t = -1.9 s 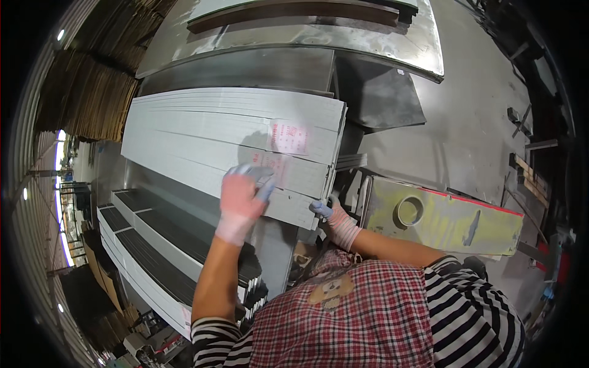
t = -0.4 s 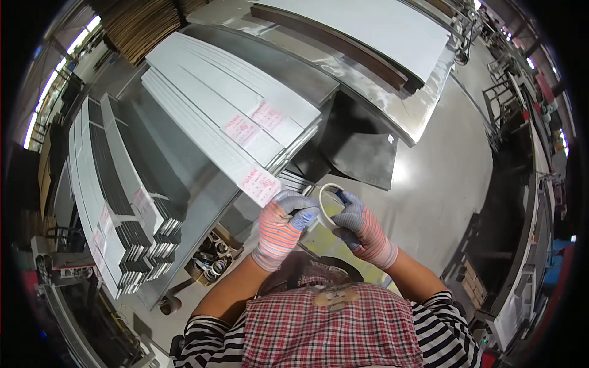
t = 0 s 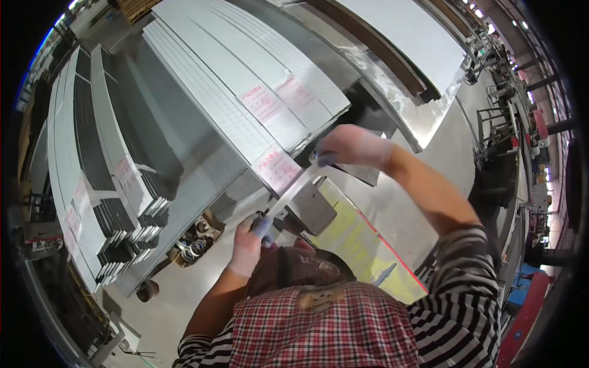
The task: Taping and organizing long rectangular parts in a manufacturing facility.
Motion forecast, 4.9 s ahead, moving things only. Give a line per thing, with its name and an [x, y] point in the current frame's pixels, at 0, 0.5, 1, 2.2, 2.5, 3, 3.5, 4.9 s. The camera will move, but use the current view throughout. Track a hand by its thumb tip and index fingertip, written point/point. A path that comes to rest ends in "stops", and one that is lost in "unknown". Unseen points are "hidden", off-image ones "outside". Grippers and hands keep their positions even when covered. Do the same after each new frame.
bundle of long white strips: [210, 110] [207, 112] [186, 125] [276, 208] [276, 208] [276, 208] [276, 208] hidden
thin, nearly empty tape roll: [321, 156] hidden hidden [321, 163] [346, 202] [320, 290] hidden hidden
left hand: [277, 217]/[277, 225] [275, 199]/[274, 198] [282, 202]/[285, 193] [252, 173]/[250, 172] [306, 207]/[292, 193] [306, 297]/[314, 283] [196, 265]/[195, 257] outside
right hand: [325, 176]/[324, 169] [296, 221]/[297, 188] [298, 220]/[296, 187] [316, 161]/[314, 151] [345, 203]/[342, 196] [338, 304]/[330, 278] [278, 337]/[280, 321] outside

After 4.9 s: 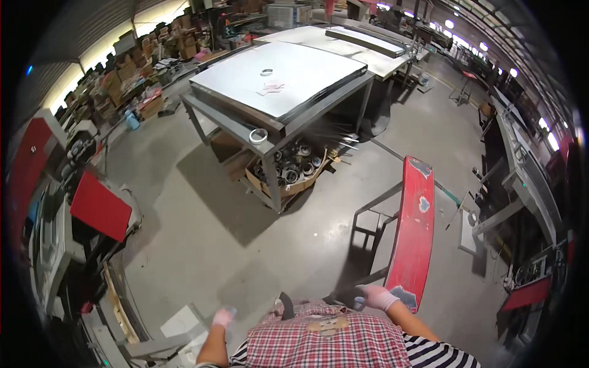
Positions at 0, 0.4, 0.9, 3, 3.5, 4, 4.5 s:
left hand: [236, 310]/[231, 312] [292, 218]/[287, 218] [246, 225]/[242, 230] [149, 120]/[148, 123] [150, 93]/[149, 97] [163, 74]/[164, 76] [172, 68]/[171, 69]
right hand: [356, 299]/[356, 286] [381, 233]/[382, 228] [317, 208]/[318, 206] [175, 86]/[178, 87] [183, 73]/[186, 75] [194, 72]/[197, 74] [189, 62]/[191, 64]

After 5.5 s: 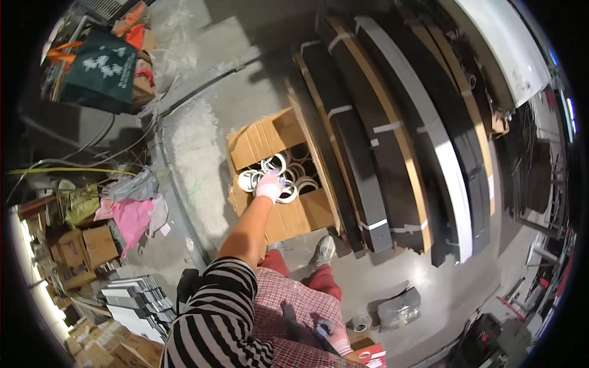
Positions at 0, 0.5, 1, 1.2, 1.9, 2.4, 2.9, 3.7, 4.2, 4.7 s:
small stack of white tape rolls: [272, 167] [270, 173] [318, 277] [305, 301] [305, 301] [305, 302] [304, 301] [323, 313] outside outside
bunch of white tape rolls: hidden hidden hidden hidden [255, 184] [256, 203] [250, 195] [263, 259] outside outside
left hand: [284, 180]/[277, 173] [281, 193]/[274, 192] [282, 201]/[283, 200] [267, 180]/[261, 173] [252, 181]/[247, 171] [254, 199]/[253, 194] [248, 195]/[244, 192] [257, 272]/[260, 259] outside outside
right hand: [318, 329]/[319, 324] [310, 308]/[313, 298] [316, 277]/[319, 266] [307, 301]/[310, 290] [307, 300]/[307, 293] [308, 301]/[309, 292] [308, 302]/[307, 293] [325, 312]/[327, 298] outside unknown

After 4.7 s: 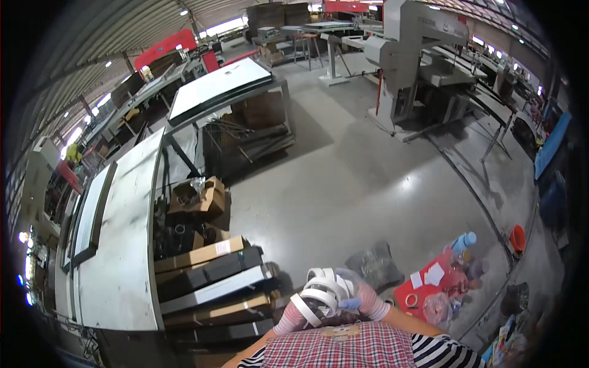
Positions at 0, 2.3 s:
small stack of white tape rolls: [339, 285] [307, 57]
bunch of white tape rolls: [313, 299] [288, 57]
left hand: [324, 292]/[332, 287] [290, 57]/[289, 58]
right hand: [337, 306]/[333, 272] [308, 56]/[309, 58]

